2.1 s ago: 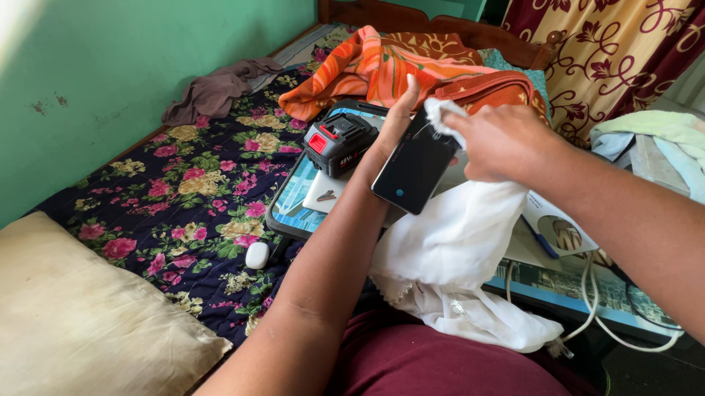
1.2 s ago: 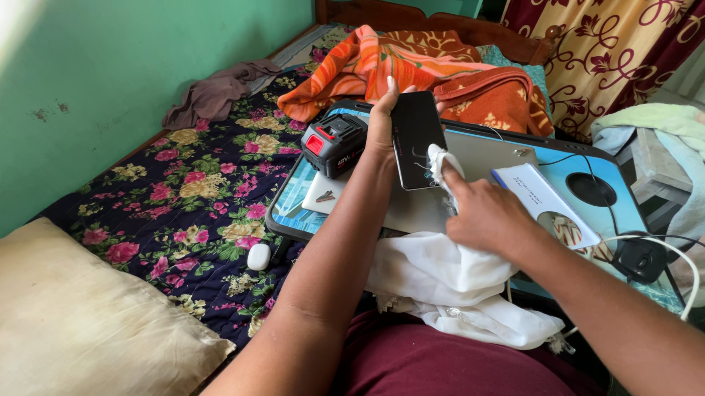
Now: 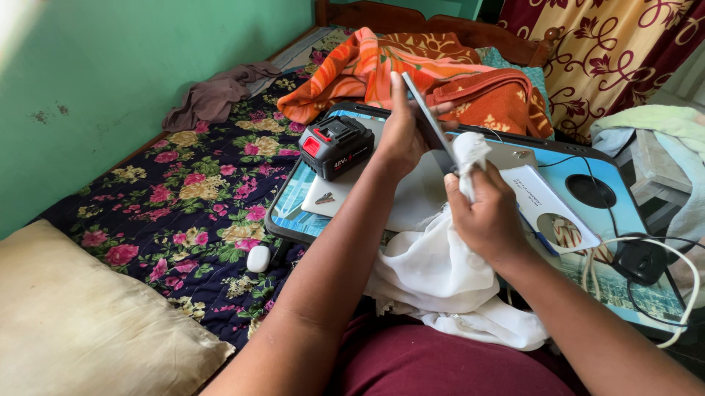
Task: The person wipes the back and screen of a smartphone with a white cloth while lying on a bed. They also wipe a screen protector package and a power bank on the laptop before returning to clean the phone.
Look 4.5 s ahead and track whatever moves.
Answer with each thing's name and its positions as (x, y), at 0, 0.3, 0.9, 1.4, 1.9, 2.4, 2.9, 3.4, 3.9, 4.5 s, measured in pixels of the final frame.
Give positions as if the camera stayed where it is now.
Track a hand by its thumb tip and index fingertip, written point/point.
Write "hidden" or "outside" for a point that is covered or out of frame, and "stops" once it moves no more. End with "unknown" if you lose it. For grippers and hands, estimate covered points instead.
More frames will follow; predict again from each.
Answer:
smartphone with round camera module: (431, 123) (418, 128) (427, 132) (431, 144) (425, 151) (434, 146) (421, 168) (417, 177) (420, 175) (411, 180)
white cloth: (443, 273) (442, 273) (441, 273) (444, 254) (443, 252) (447, 244) (469, 266) (457, 272) (454, 274) (452, 268)
left hand: (393, 80)/(430, 98) (370, 86)/(419, 102) (378, 76)/(437, 81) (399, 82)/(446, 89) (408, 81)/(457, 94) (420, 81)/(457, 93) (468, 115)/(466, 155) (433, 202)/(431, 160) (429, 203)/(416, 157) (421, 203)/(409, 163)
right hand: (449, 179)/(455, 168) (445, 179)/(451, 166) (405, 174)/(434, 146) (431, 131)/(452, 92) (416, 136)/(439, 97) (459, 110)/(490, 79) (513, 185)/(508, 184) (486, 208)/(491, 192) (486, 215)/(482, 201) (476, 195)/(465, 177)

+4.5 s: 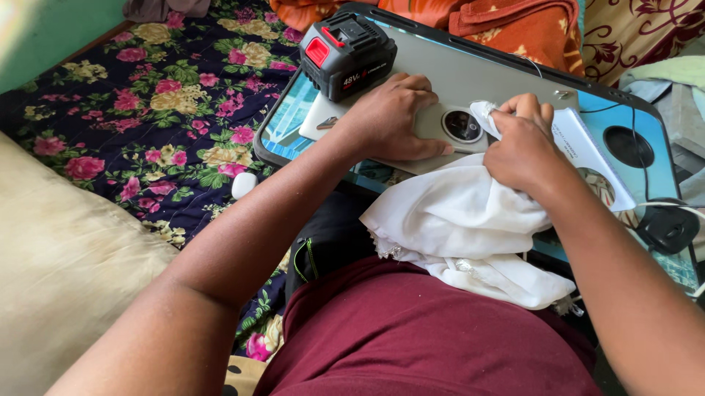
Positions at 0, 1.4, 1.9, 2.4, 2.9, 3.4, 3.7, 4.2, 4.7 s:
white cloth: (460, 225) (462, 234) (465, 232) (466, 234) (467, 234) (466, 229) (465, 241) (465, 239) (459, 232)
right hand: (500, 148)/(490, 127) (510, 181)/(497, 157) (512, 179)/(503, 157) (514, 175)/(498, 146) (511, 178)/(504, 157) (507, 148)/(491, 134) (512, 193)/(501, 167) (517, 184)/(500, 167) (485, 163)/(472, 139)

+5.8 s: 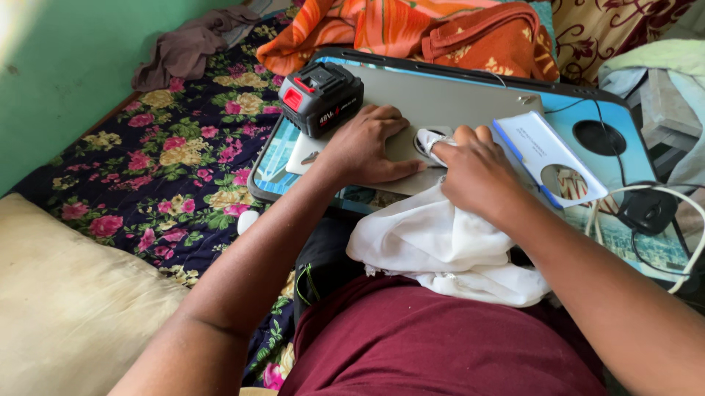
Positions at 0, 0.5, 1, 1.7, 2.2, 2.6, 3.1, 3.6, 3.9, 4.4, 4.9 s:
right hand: (456, 176)/(435, 156) (460, 169)/(440, 145) (464, 182)/(447, 161) (453, 174)/(430, 155) (455, 183)/(431, 165) (472, 173)/(454, 151) (464, 173)/(445, 154) (471, 183)/(452, 160) (451, 168)/(432, 154) (481, 173)/(471, 164) (479, 174)/(471, 160)

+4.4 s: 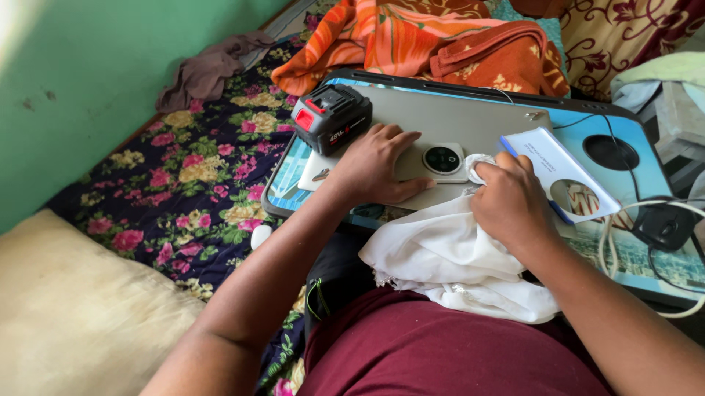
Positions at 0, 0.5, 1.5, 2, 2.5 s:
smartphone with round camera module: (412, 162) (415, 160) (436, 137) (437, 152) (428, 143)
left hand: (428, 187)/(415, 137) (430, 185)/(411, 154) (431, 97)/(456, 140) (419, 125)/(446, 152) (408, 121)/(440, 143)
right hand: (487, 187)/(478, 178) (486, 188)/(478, 174) (489, 185)/(499, 160) (490, 167)/(480, 139) (471, 171)/(454, 147)

